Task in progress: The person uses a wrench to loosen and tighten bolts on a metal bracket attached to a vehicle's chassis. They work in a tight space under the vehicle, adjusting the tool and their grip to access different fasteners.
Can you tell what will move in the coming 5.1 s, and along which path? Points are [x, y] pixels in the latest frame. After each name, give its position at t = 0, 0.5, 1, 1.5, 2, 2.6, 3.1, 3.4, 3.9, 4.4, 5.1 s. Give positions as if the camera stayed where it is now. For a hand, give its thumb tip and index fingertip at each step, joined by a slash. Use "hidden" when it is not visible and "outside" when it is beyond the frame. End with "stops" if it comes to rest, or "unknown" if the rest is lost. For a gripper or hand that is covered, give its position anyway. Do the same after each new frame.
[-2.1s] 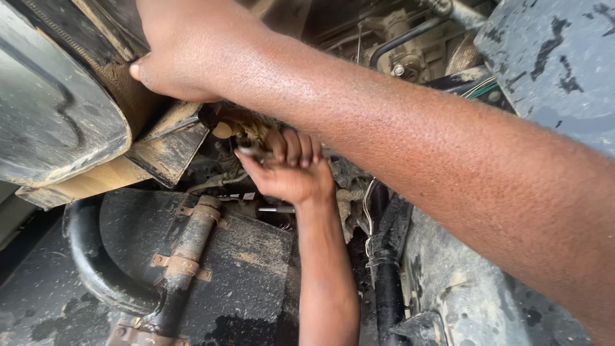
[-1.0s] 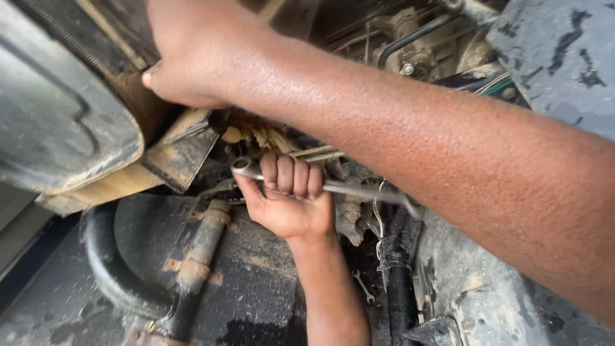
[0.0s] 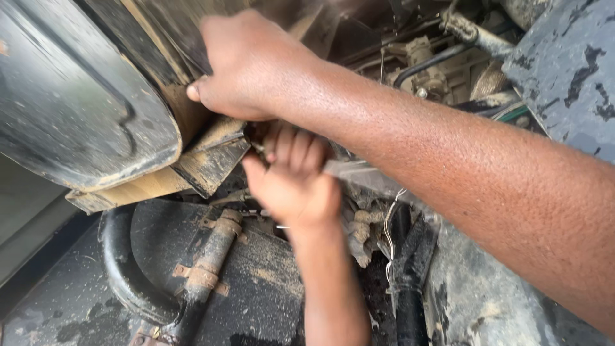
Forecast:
long silver ring wrench: [332, 167] [331, 160] [297, 134] [344, 203] [305, 144] [336, 156] [340, 173] [323, 142] [308, 135] [322, 221] [337, 186]
left hand: [242, 142]/[266, 160] [239, 145]/[276, 159] [244, 141]/[275, 132] [251, 162]/[267, 172] [239, 149]/[278, 152] [244, 132]/[269, 153] [254, 158]/[287, 168] [235, 146]/[282, 148] [235, 151]/[277, 135] [240, 153]/[252, 160] [238, 153]/[266, 170]
right hand: [195, 91]/[218, 48] [188, 90]/[219, 45] [189, 92]/[218, 57] [188, 94]/[218, 57] [191, 93]/[224, 59] [191, 94]/[214, 53] [190, 90]/[208, 19] [192, 92]/[210, 23] [187, 93]/[205, 27] [183, 92]/[204, 23] [181, 93]/[202, 23]

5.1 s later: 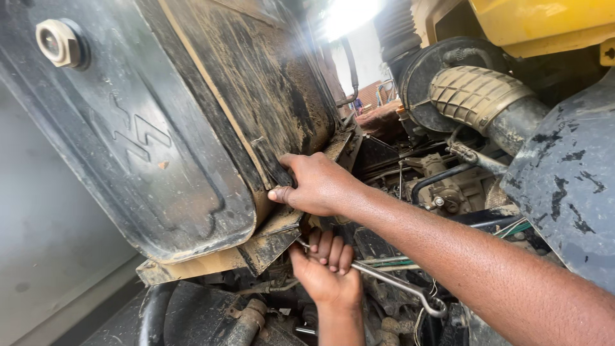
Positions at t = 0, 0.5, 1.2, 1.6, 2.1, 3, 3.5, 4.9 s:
long silver ring wrench: [368, 272] [355, 231] [368, 266] [347, 233] [346, 309] [367, 254] [350, 297] [337, 240]
left hand: [292, 239]/[314, 253] [294, 240]/[328, 231] [295, 248]/[324, 260] [292, 240]/[328, 233] [290, 252]/[306, 262] [292, 237]/[322, 240] [293, 239]/[304, 250] [297, 244]/[326, 238]
right hand: [271, 196]/[285, 156] [272, 197]/[284, 156] [269, 196]/[284, 158] [271, 197]/[283, 159] [270, 200]/[285, 165] [271, 201]/[286, 167] [273, 201]/[288, 172] [273, 201]/[292, 175]

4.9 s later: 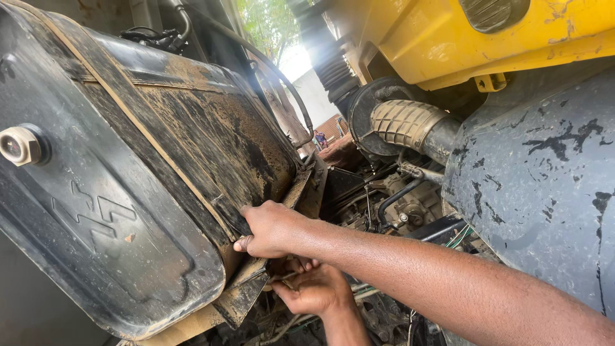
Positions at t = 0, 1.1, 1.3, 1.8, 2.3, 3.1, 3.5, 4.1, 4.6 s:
long silver ring wrench: [303, 271] [324, 329] [330, 331] [328, 261] [336, 283] [334, 338] [332, 254] [315, 241] [333, 301]
left hand: [268, 283]/[293, 271] [263, 281]/[278, 298] [264, 292]/[281, 306] [269, 279]/[301, 273] [268, 285]/[293, 286] [291, 315]/[311, 317] [276, 300]/[279, 288] [260, 247]/[254, 242] [255, 251]/[249, 244]
right hand: [237, 247]/[252, 220] [236, 248]/[253, 220] [237, 248]/[254, 221] [272, 210]/[277, 213] [336, 291]/[345, 289] [301, 329]/[306, 320] [315, 273]/[315, 263] [296, 264]/[297, 255] [309, 303]/[304, 284]

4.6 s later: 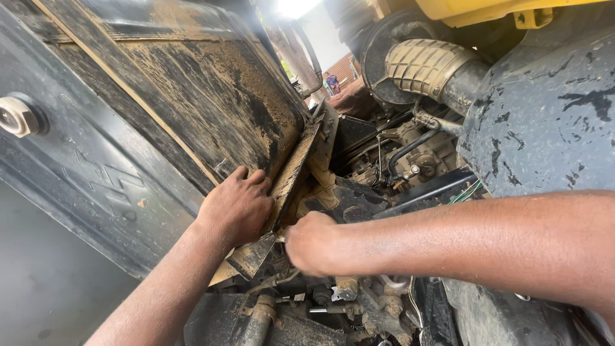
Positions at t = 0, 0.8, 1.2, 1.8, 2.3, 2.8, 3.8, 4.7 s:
long silver ring wrench: [336, 261] [330, 199] [315, 207] [317, 203] [331, 272] [330, 285] [309, 203] [338, 227]
right hand: [313, 264]/[309, 246] [314, 218]/[299, 211] [303, 234]/[293, 221] [298, 229]/[296, 219] [340, 278]/[295, 240] [325, 289]/[309, 266] [297, 226]/[293, 218] [321, 240]/[308, 230]

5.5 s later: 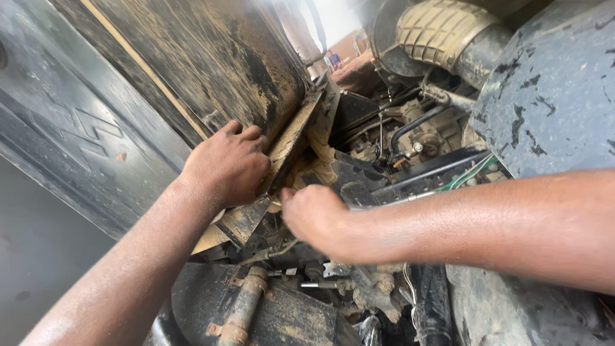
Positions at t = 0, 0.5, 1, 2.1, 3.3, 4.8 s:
long silver ring wrench: [327, 221] [321, 222] [338, 222] [322, 179] [334, 193] [335, 253]
right hand: [309, 219]/[295, 196] [304, 224]/[302, 212] [313, 233]/[307, 220] [300, 197]/[299, 184] [318, 214]/[301, 199] [329, 255]/[313, 231]

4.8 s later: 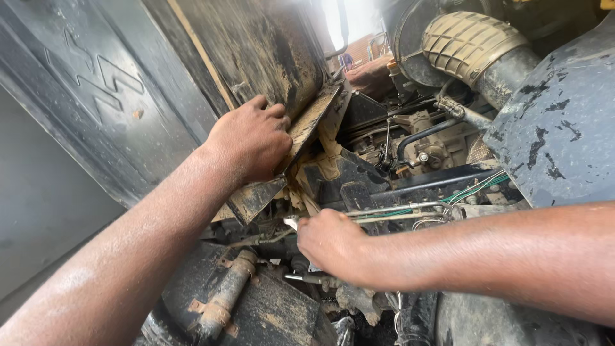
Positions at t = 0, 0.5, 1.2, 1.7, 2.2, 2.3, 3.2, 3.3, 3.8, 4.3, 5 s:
long silver ring wrench: [341, 245] [335, 179] [337, 205] [338, 226] [332, 172] [330, 167] [330, 173] [330, 174] [331, 177] [334, 199] [339, 231]
right hand: [335, 246]/[322, 221] [316, 191]/[301, 174] [303, 183]/[301, 184] [316, 216]/[315, 197] [314, 190]/[306, 176] [315, 184]/[306, 172] [321, 207]/[300, 171] [336, 230]/[297, 191] [318, 196]/[300, 180] [303, 183]/[306, 185] [326, 222]/[313, 201]

